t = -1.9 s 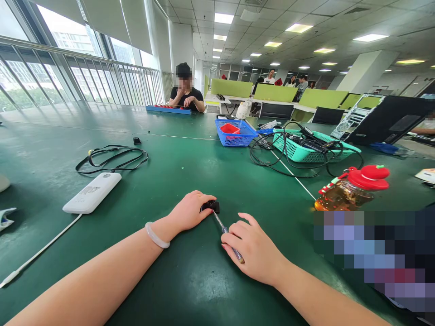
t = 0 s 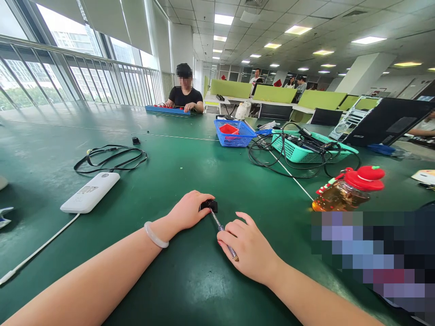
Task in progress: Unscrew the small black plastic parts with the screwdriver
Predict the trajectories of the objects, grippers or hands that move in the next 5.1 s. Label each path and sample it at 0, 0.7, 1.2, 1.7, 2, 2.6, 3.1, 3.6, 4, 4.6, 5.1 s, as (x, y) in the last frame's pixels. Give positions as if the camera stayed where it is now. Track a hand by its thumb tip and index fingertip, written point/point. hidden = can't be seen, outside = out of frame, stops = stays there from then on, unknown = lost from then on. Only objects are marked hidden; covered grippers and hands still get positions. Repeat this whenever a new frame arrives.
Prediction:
right hand: (224, 238)/(221, 242) (226, 240)/(220, 243) (227, 240)/(220, 243) (227, 239)/(219, 241) (224, 238)/(219, 239) (225, 238)/(218, 235) (228, 238)/(218, 232) (232, 241)/(216, 234) (227, 236)/(218, 230) (231, 234)/(217, 232) (228, 235)/(219, 228)

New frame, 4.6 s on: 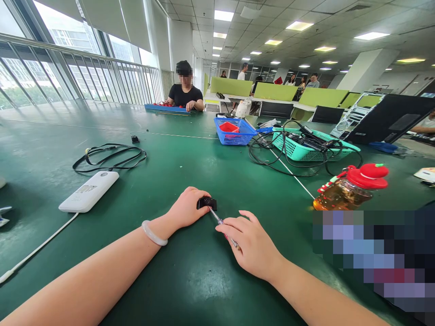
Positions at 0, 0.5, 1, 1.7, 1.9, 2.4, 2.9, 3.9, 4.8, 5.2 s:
small screwdriver: (225, 229) (226, 230) (226, 229) (229, 226) (231, 224) (231, 224) (218, 236) (216, 216) (221, 216) (221, 218)
right hand: (230, 233)/(217, 231) (227, 234)/(218, 227) (232, 232)/(219, 230) (229, 227)/(222, 223) (229, 224)/(226, 221) (229, 224)/(226, 221) (218, 238)/(212, 238) (212, 212)/(209, 217) (217, 213)/(213, 219) (218, 216)/(213, 222)

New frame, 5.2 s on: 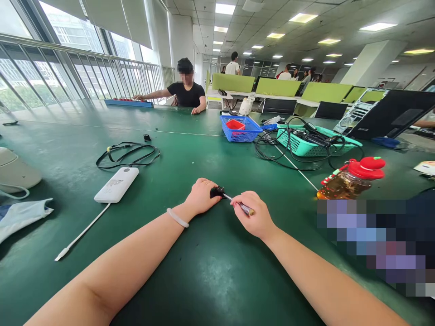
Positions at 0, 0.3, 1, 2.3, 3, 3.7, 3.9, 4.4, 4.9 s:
small screwdriver: (239, 205) (240, 204) (246, 201) (238, 208) (239, 207) (244, 199) (245, 199) (247, 195) (247, 196)
right hand: (236, 203)/(232, 208) (236, 203)/(233, 207) (243, 198)/(238, 204) (234, 206)/(230, 210) (236, 204)/(231, 210) (241, 195)/(236, 202) (242, 194)/(237, 201) (245, 188)/(242, 197) (246, 189)/(241, 197)

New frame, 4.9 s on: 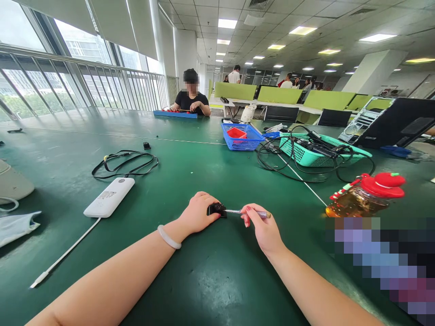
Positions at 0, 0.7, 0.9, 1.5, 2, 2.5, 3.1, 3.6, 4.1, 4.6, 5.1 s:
black plastic mount: (215, 209) (216, 211) (216, 211) (216, 212) (216, 214) (219, 219) stops
left hand: (219, 215)/(221, 208) (219, 217)/(221, 209) (220, 217)/(221, 210) (220, 218)/(222, 210) (219, 220)/(221, 211) (221, 226)/(224, 216) stops
right hand: (247, 206)/(242, 214) (248, 205)/(243, 214) (248, 206)/(243, 216) (248, 208)/(243, 217) (250, 203)/(246, 212) (254, 201)/(251, 213) (250, 202)/(247, 214) (253, 200)/(250, 212) stops

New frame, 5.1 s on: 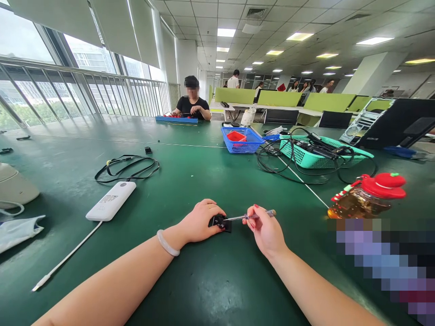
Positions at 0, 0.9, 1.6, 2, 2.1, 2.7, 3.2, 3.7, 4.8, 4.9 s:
small screwdriver: (251, 216) (252, 223) (250, 228) (248, 231) (248, 231) (244, 233) (242, 237) (235, 232) (244, 220) (243, 220)
small black plastic piece: (223, 225) (227, 242) stops
left hand: (222, 228)/(227, 219) (220, 244)/(235, 219) (224, 230)/(231, 217) (224, 230)/(230, 218) (224, 230)/(230, 217) (224, 231)/(229, 217) (223, 229)/(229, 216) stops
right hand: (253, 203)/(249, 217) (251, 208)/(249, 227) (246, 219)/(244, 235) (241, 223)/(240, 238) (242, 223)/(241, 238) (236, 223)/(241, 241) (234, 230)/(235, 244) (230, 231)/(224, 233) (237, 216)/(235, 222) (236, 216)/(235, 223)

